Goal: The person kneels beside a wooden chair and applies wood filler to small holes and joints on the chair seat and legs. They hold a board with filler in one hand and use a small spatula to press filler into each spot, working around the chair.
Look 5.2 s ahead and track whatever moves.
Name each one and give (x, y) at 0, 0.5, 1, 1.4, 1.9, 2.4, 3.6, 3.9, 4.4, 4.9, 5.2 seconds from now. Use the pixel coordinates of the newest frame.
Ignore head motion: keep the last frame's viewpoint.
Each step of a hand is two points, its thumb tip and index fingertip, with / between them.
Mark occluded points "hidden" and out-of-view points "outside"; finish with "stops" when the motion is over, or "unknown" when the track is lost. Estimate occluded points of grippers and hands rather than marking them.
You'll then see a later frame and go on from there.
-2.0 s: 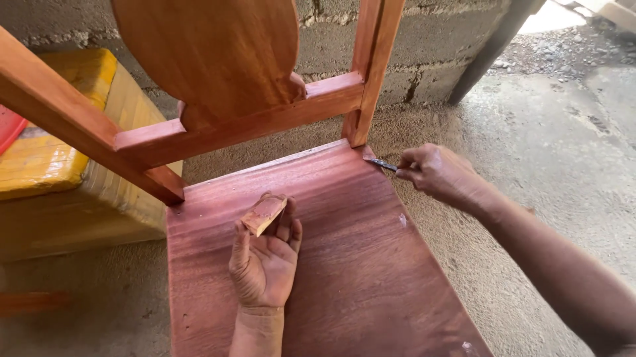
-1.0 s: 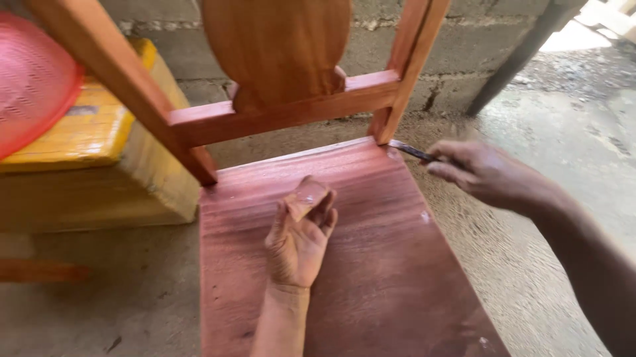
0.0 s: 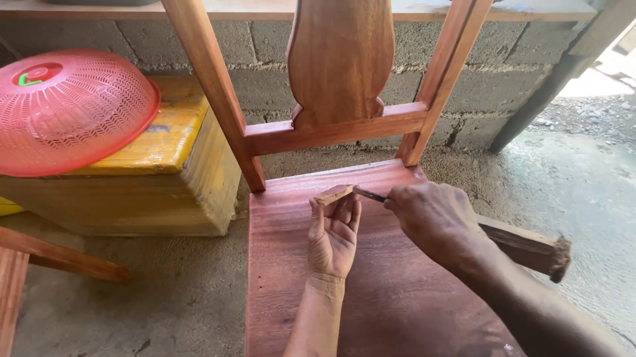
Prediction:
small wooden board with pink filler: (335, 195) (336, 195) (336, 195) (324, 203) (297, 240) (289, 236) (303, 229) (308, 226) (374, 221) (377, 233) (377, 229)
narrow metal spatula with wooden handle: (376, 197) (370, 199) (367, 205) (383, 176) (473, 184) (438, 182) (414, 172) (431, 196) (422, 203) (420, 206) (419, 211)
left hand: (312, 202)/(336, 189) (315, 202)/(335, 188) (317, 204)/(335, 188) (305, 206)/(328, 195) (284, 215)/(321, 197) (275, 208)/(306, 196) (283, 200)/(315, 191) (291, 196)/(320, 189) (352, 182)/(374, 182) (362, 196)/(373, 196) (369, 189)/(368, 185)
right hand: (389, 207)/(403, 208) (381, 208)/(400, 214) (382, 214)/(401, 223) (395, 183)/(390, 192) (479, 187)/(467, 187) (444, 189)/(442, 183) (423, 181)/(422, 178) (436, 200)/(430, 197) (443, 202)/(432, 203) (441, 202)/(427, 204) (448, 211)/(428, 209)

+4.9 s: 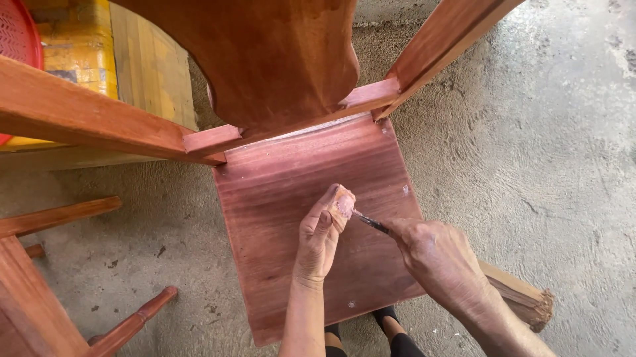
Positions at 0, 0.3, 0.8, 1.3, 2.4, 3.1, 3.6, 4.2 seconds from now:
small wooden board with pink filler: (342, 207) (342, 208) (351, 211) (358, 213) (331, 219) stops
narrow metal spatula with wooden handle: (379, 226) (377, 228) (388, 227) (391, 227) (395, 129) (428, 131) (427, 135) (419, 118)
left hand: (325, 216)/(337, 189) (331, 216)/(332, 181) (352, 224)/(338, 182) (367, 233)/(343, 194) (310, 228)/(283, 214) (303, 232)/(276, 219) (265, 245)/(235, 253) (265, 247)/(237, 260)
right hand: (397, 230)/(386, 219) (401, 235)/(386, 222) (402, 233)/(390, 219) (408, 231)/(392, 221) (397, 142)/(400, 134) (437, 142)/(432, 133) (448, 148)/(441, 138) (442, 124)/(426, 118)

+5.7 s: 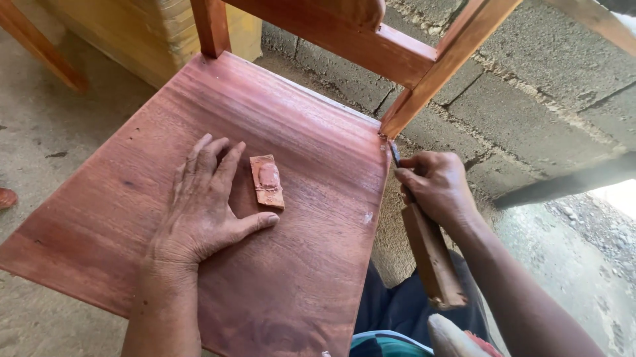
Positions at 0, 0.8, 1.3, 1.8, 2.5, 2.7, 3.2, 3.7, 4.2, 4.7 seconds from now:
small wooden board with pink filler: (266, 181) (266, 181) (266, 181) (266, 181) (266, 181) (279, 179) (292, 181) (293, 181) (297, 181) (259, 128)
narrow metal spatula with wooden handle: (396, 159) (402, 144) (422, 151) (405, 140) (419, 173) (361, 195) (320, 185) (333, 176) (338, 185) (465, 146)
left hand: (274, 230)/(239, 137) (271, 221)/(246, 147) (276, 214)/(251, 140) (281, 212)/(255, 139) (277, 205)/(256, 145) (286, 208)/(265, 147) (297, 208)/(277, 144) (306, 209)/(276, 121) (310, 210)/(284, 133) (296, 147)/(235, 90)
right hand: (399, 171)/(398, 170) (419, 153)/(413, 146) (440, 157)/(433, 152) (424, 149)/(416, 146) (434, 179)/(416, 161) (391, 192)/(366, 181) (352, 181)/(353, 188) (358, 173)/(359, 177) (363, 177)/(358, 184) (466, 163)/(453, 154)

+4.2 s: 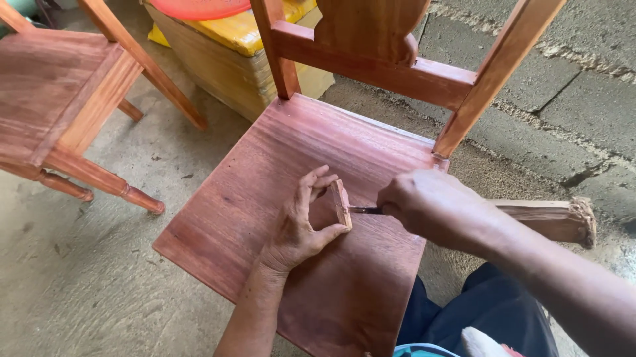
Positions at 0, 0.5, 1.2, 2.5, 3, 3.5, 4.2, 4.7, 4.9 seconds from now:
small wooden board with pink filler: (342, 204) (308, 162) (343, 132) (347, 125) (336, 125) (339, 127) (347, 128) stops
narrow metal spatula with wooden handle: (370, 210) (511, 170) (450, 192) (428, 190) (459, 185) (453, 176) (467, 189) (454, 182) (454, 184)
left hand: (350, 230)/(325, 166) (333, 178)/(286, 137) (351, 131)/(319, 111) (337, 130)/(308, 116) (330, 130)/(303, 120) (336, 132)/(306, 121) (340, 131)/(311, 123) stops
right hand: (391, 203)/(389, 210) (512, 189)/(499, 179) (449, 201)/(449, 206) (431, 181)/(433, 185) (464, 195)/(463, 199) (458, 187)/(465, 188) (471, 201)/(476, 210) (453, 193)/(456, 202) (455, 193)/(458, 202)

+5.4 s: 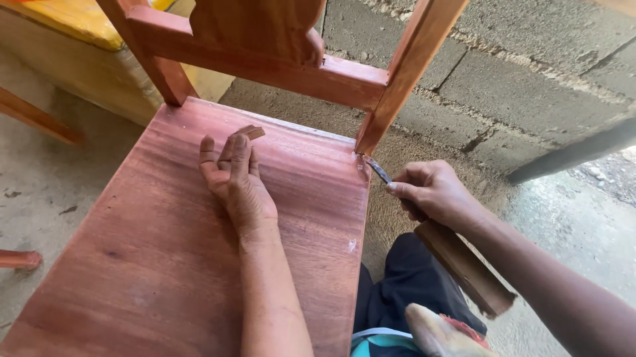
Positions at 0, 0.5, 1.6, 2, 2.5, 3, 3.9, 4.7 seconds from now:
small wooden board with pink filler: (249, 134) (243, 136) (245, 135) (249, 136) (255, 137) (262, 139) (252, 150) (424, 229)
narrow metal spatula with wooden handle: (384, 176) (379, 168) (390, 167) (404, 162) (388, 181) (413, 163) (388, 142) (469, 171)
left hand: (241, 141)/(208, 136) (237, 144)/(202, 139) (237, 142)/(201, 138) (242, 142)/(210, 137) (252, 143)/(232, 138) (261, 145)/(222, 131) (250, 157)/(222, 151) (428, 267)/(361, 196)
right hand: (389, 188)/(392, 197) (389, 175)/(393, 181) (400, 175)/(405, 181) (417, 175)/(416, 182) (397, 189)/(386, 187) (410, 172)/(402, 169) (394, 147)/(391, 144) (480, 168)/(463, 165)

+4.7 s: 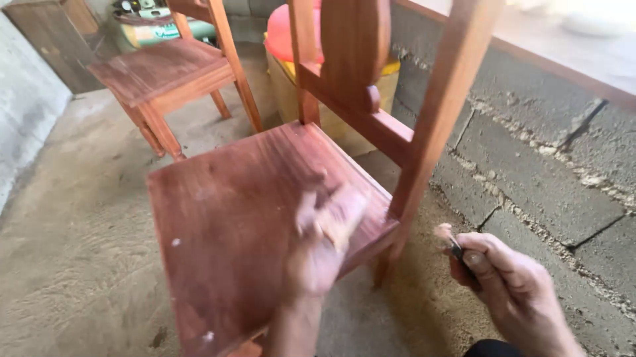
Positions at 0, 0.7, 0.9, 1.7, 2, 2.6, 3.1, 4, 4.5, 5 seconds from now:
small wooden board with pink filler: (341, 215) (309, 282) (326, 283) (343, 262) (277, 237) (270, 234) (268, 235) (269, 234) (275, 235) (278, 238)
narrow metal spatula with wooden handle: (458, 252) (371, 285) (375, 282) (428, 274) (415, 247) (424, 228) (412, 218) (420, 231) (401, 236) (399, 235)
left hand: (310, 220)/(316, 167) (300, 313)/(278, 234) (326, 319)/(292, 238) (354, 291)/(312, 241) (278, 256)/(237, 227) (268, 247)/(238, 222) (268, 246)/(236, 221) (268, 246)/(235, 222) (275, 249)/(240, 223) (280, 252)/(243, 224)
right hand: (472, 256)/(454, 242) (418, 302)/(390, 279) (421, 301)/(396, 283) (449, 284)/(433, 274) (420, 253)/(415, 249) (434, 225)/(428, 221) (425, 219)/(419, 212) (425, 239)/(427, 238) (404, 244)/(404, 240) (403, 241)/(403, 236)

